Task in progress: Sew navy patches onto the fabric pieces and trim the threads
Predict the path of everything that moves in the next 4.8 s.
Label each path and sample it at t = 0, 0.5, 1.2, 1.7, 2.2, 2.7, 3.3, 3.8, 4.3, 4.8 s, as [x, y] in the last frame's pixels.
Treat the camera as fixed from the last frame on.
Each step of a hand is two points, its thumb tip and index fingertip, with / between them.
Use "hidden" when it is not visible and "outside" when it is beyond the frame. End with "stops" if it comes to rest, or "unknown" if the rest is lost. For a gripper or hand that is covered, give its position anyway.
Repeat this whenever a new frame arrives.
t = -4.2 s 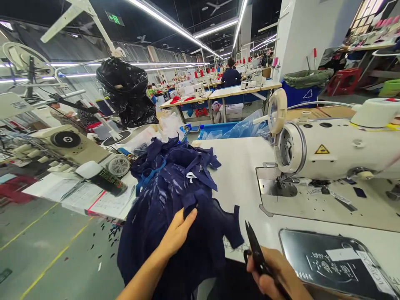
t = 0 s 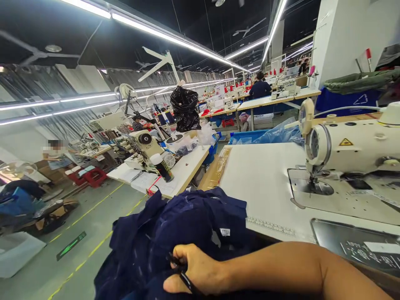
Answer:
black-handled scissors: [182, 275] [204, 222] [220, 183] [258, 256] outside outside [281, 277] [299, 288] [288, 272] [297, 276]
tied bundle of navy fabric pieces: [172, 246] [205, 198] [227, 167] [217, 169] [229, 173] [229, 173] [228, 174] [230, 173] [230, 173] [227, 171]

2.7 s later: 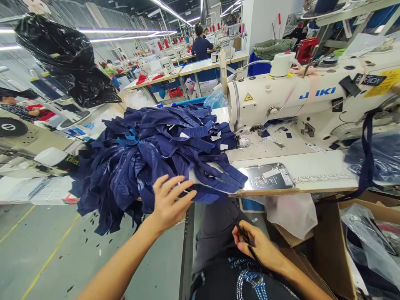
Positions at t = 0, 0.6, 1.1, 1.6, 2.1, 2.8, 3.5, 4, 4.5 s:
black-handled scissors: [246, 239] [205, 236] [227, 228] [222, 219] [224, 222] [228, 225] [217, 222] hidden hidden
left hand: [189, 196]/[196, 195] [177, 194]/[181, 199] [186, 202]/[192, 198] [192, 191]/[206, 184] [201, 192]/[213, 190] [192, 193]/[196, 196] [192, 208]/[195, 208] [201, 220]/[202, 218] [202, 212]/[201, 210]
right hand: [236, 246]/[236, 241] [203, 238]/[195, 257] [219, 232]/[221, 235] [212, 221]/[218, 224] [218, 229]/[216, 227] [225, 234]/[222, 235] [208, 240]/[202, 238] [175, 232]/[170, 222] unknown

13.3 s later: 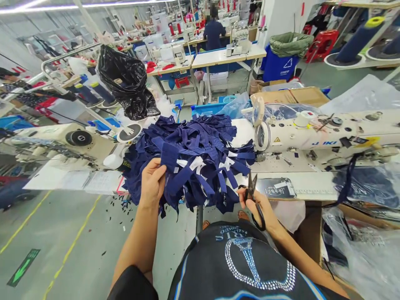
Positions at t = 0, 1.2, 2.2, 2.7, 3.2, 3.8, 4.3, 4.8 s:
black-handled scissors: [252, 197] [258, 197] [275, 191] [274, 193] [275, 205] [256, 207] [226, 197] [224, 196]
tied bundle of navy fabric pieces: [184, 163] [196, 153] [191, 151] [190, 153] [188, 152] [190, 151] [191, 155] [190, 156]
left hand: [169, 165]/[165, 163] [189, 82]/[187, 83] [217, 169]/[216, 172] [230, 200]/[235, 196] [228, 197]/[230, 198] [216, 151]/[213, 148] [210, 158]/[211, 161] [212, 165]/[213, 167]
right hand: [243, 199]/[237, 196] [252, 198]/[249, 200] [272, 196]/[270, 197] [268, 193]/[263, 198] [270, 207]/[264, 210] [250, 210]/[246, 210] [220, 194]/[220, 207] [215, 194]/[219, 207]

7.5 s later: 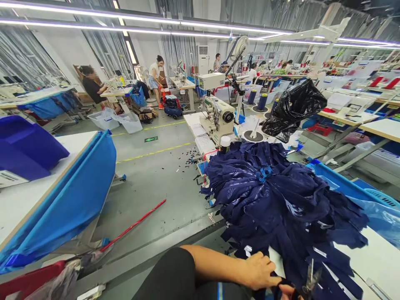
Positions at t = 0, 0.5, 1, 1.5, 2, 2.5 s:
black-handled scissors: hidden [290, 281] outside outside outside outside
tied bundle of navy fabric pieces: [281, 200] [278, 200] [278, 187] [284, 189] stops
left hand: [268, 286]/[276, 279] [242, 273]/[240, 273] [264, 251]/[257, 253] [287, 244]/[278, 245] [286, 249]/[276, 251] [281, 256]/[271, 258]

